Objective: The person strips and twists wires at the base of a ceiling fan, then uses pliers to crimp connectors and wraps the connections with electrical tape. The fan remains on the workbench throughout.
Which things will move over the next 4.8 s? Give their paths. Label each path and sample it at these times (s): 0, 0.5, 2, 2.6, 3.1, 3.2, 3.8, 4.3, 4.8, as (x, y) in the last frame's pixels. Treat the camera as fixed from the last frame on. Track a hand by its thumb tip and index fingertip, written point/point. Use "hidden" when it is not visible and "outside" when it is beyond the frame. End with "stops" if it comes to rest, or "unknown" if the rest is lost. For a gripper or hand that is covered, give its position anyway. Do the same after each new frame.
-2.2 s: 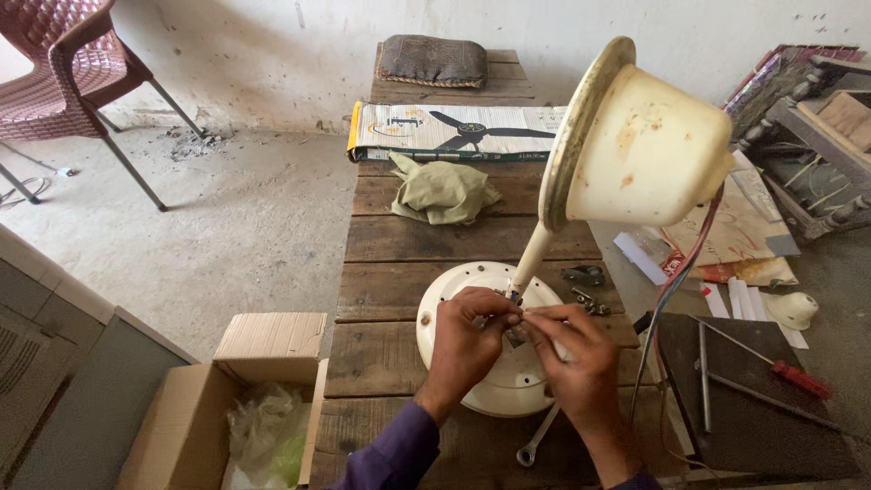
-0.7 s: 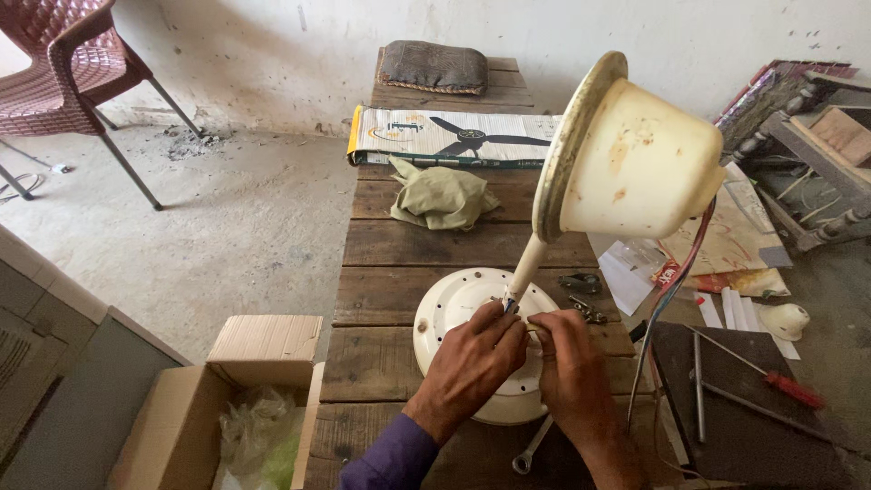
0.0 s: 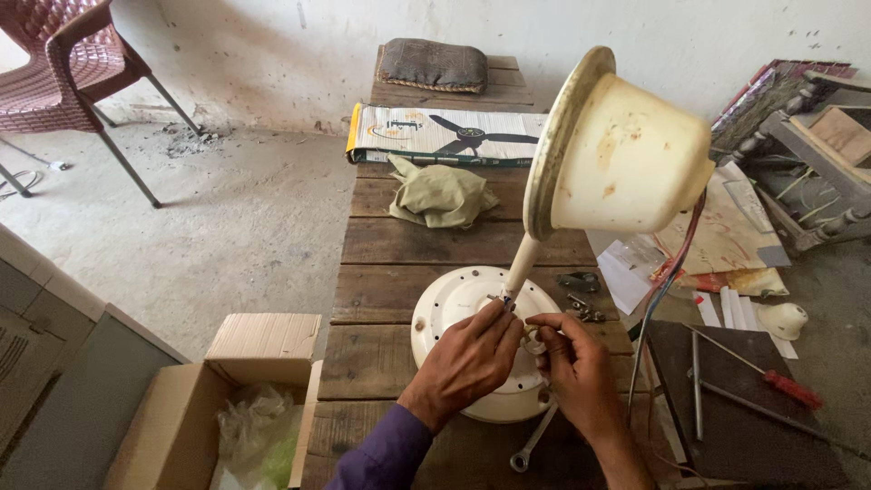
yellow electrical tape roll: (533, 336) (532, 338) (529, 339) (532, 341) (528, 345) (527, 346) (530, 352) (524, 347) (527, 318)
right hand: (541, 329)/(528, 324) (537, 330)/(524, 323) (536, 343)/(533, 329) (536, 343)/(543, 309) (535, 345)/(524, 317) (535, 348)/(525, 319) (535, 355)/(531, 337) (529, 352)/(525, 324) (530, 319)/(525, 311)

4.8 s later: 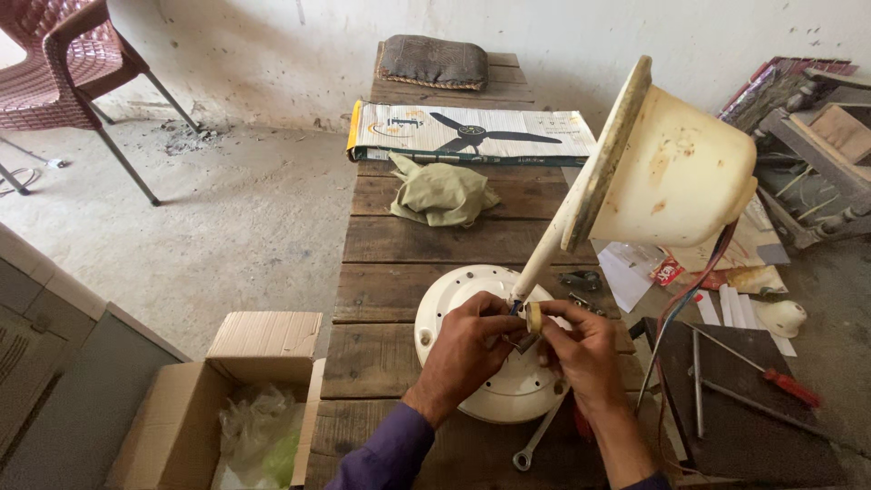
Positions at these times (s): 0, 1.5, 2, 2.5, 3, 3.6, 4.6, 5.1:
yellow electrical tape roll: (533, 318) (534, 320) (535, 325) (535, 321) (531, 342) (533, 325) hidden hidden
right hand: (537, 320)/(531, 311) (537, 348)/(538, 320) (529, 338)/(534, 336) (554, 339)/(539, 324) (545, 352)/(532, 350) (529, 349)/(531, 334) (527, 360)/(531, 339) (524, 363)/(522, 360)

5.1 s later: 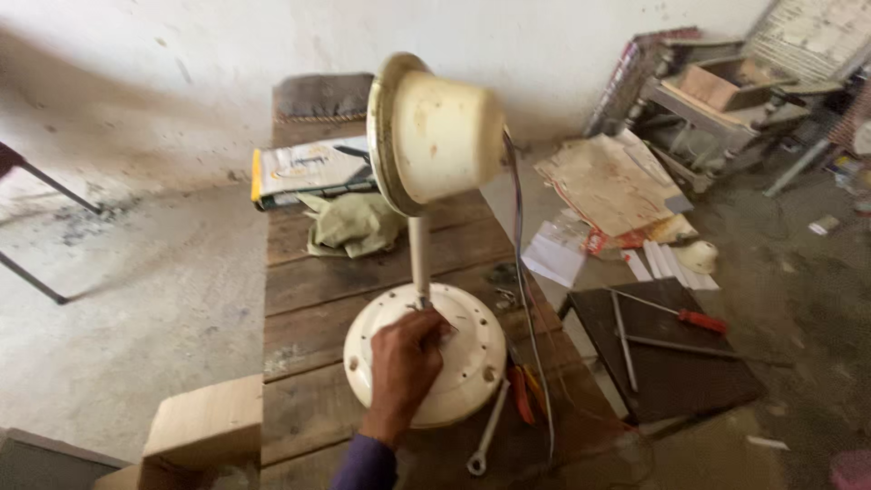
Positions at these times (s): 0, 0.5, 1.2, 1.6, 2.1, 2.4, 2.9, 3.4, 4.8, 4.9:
cream bell-shaped fan canopy: (434, 135) (434, 135) (434, 135) (434, 135) (434, 135) (434, 135) (448, 169) (387, 163) (415, 196) (413, 198)
cream fan downrod: (419, 252) (419, 252) (419, 252) (419, 252) (419, 252) (419, 252) (422, 281) (414, 282) (421, 288) (422, 290)
left hand: (434, 332)/(443, 326) (459, 366)/(437, 344) (433, 349)/(442, 341) (441, 346)/(421, 328) (416, 330)/(425, 337) (424, 333)/(428, 339) (417, 317)/(420, 345) (425, 319)/(417, 338) (427, 318)/(417, 331) (427, 318)/(417, 330)
right hand: (445, 370)/(446, 367) (515, 338)/(510, 318) (537, 352)/(549, 351) (493, 315)/(500, 308) (432, 346)/(428, 340) (445, 327)/(441, 324) (427, 234)/(483, 184) (366, 197)/(425, 129) (406, 240)/(440, 135) (418, 237)/(447, 144)

